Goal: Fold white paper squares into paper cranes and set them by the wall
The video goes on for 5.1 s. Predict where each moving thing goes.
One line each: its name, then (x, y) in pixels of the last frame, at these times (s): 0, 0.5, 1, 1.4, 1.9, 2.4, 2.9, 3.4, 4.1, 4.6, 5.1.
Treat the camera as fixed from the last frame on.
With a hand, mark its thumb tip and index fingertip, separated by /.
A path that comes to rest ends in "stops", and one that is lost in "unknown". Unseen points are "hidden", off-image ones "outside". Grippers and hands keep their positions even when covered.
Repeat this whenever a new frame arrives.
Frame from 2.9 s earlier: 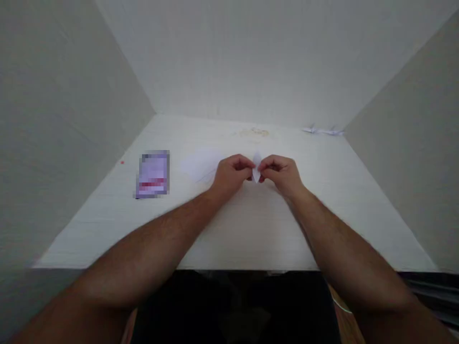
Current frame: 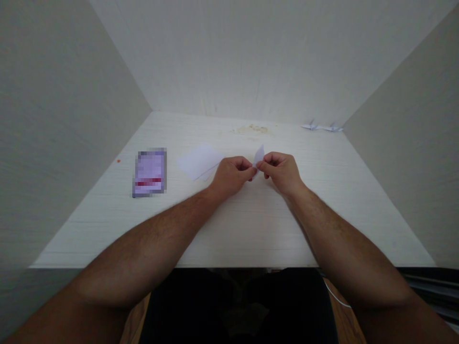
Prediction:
folded white origami paper: (259, 160) (262, 158) (265, 159) (261, 159) (261, 160) (252, 157) (253, 163) (254, 169) stops
left hand: (256, 169)/(252, 175) (261, 170)/(256, 178) (261, 170)/(254, 178) (258, 171)/(251, 177) (253, 160)/(256, 166) (253, 162)/(250, 157) (252, 166)/(248, 164) (253, 167)/(249, 165) (249, 167)/(249, 165) (255, 165)/(250, 168) (256, 165)/(249, 166)

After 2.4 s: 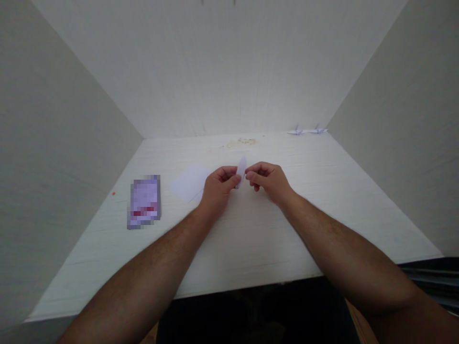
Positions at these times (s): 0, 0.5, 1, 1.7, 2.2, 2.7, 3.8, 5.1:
folded white origami paper: (241, 172) (243, 177) (245, 183) (244, 185) (245, 183) (244, 182) (244, 186) (240, 178)
left hand: (243, 177)/(239, 171) (243, 181)/(239, 179) (244, 182)/(240, 180) (240, 181)/(240, 179) (245, 179)/(241, 182) (246, 179)/(240, 180) (242, 180)/(239, 184) (245, 182)/(239, 176)
right hand: (245, 175)/(246, 174) (243, 181)/(247, 179) (245, 181)/(248, 178) (249, 184)/(247, 182) (250, 182)/(247, 181) (241, 180)/(247, 178) (243, 180)/(247, 183) (242, 184)/(249, 187)

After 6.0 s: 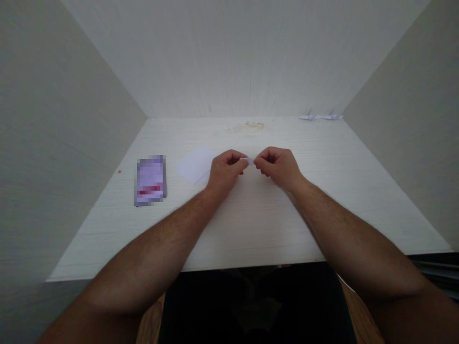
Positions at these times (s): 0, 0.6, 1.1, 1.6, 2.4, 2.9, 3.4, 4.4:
right hand: (254, 161)/(258, 165) (256, 157)/(263, 152) (252, 160)/(260, 157) (249, 165)/(254, 164) (254, 162)/(256, 165) stops

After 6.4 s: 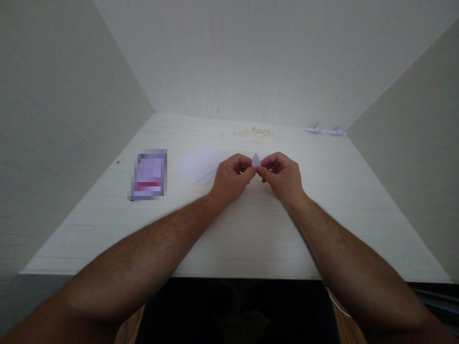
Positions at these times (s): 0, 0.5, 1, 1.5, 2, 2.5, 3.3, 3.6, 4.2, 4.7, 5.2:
folded white origami paper: (256, 162) (256, 163) (255, 162) (256, 165) (257, 166) (259, 167) (259, 168) (260, 171) (259, 172) (258, 171) (255, 165)
left hand: (256, 170)/(252, 169) (254, 169)/(251, 169) (254, 168)/(251, 168) (257, 167)/(254, 167) (259, 168)/(253, 171) (259, 169)/(253, 172) (262, 169)/(253, 174) (265, 172)/(256, 177) (262, 174)/(255, 179) (260, 173)/(254, 178) (258, 170)/(253, 173)
right hand: (256, 168)/(262, 167) (255, 169)/(261, 170) (256, 167)/(259, 168) (259, 163)/(260, 165) (260, 165)/(260, 168) (260, 165)/(262, 168) (257, 167)/(259, 168) (261, 168)/(263, 170) (261, 169)/(264, 172) (263, 162)/(263, 168) (268, 157)/(264, 158)

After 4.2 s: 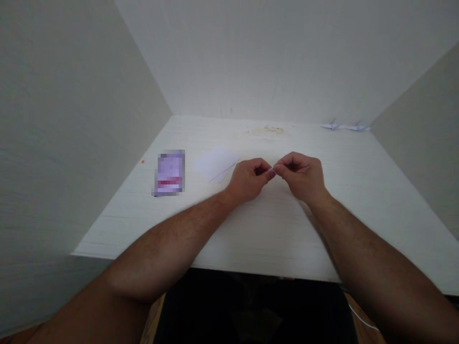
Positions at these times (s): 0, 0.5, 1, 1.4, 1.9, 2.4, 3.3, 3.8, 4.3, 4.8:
left hand: (276, 171)/(270, 177) (275, 170)/(268, 176) (272, 167)/(267, 171) (273, 167)/(268, 159) (273, 167)/(272, 165) (274, 168)/(272, 166) (277, 169)/(269, 169) (276, 169)/(265, 169) stops
right hand: (276, 166)/(278, 170) (278, 160)/(278, 166) (283, 154)/(279, 155) (278, 159)/(279, 156) (274, 162)/(279, 158) (274, 166)/(278, 158) (275, 168)/(278, 166) (274, 168)/(276, 169) stops

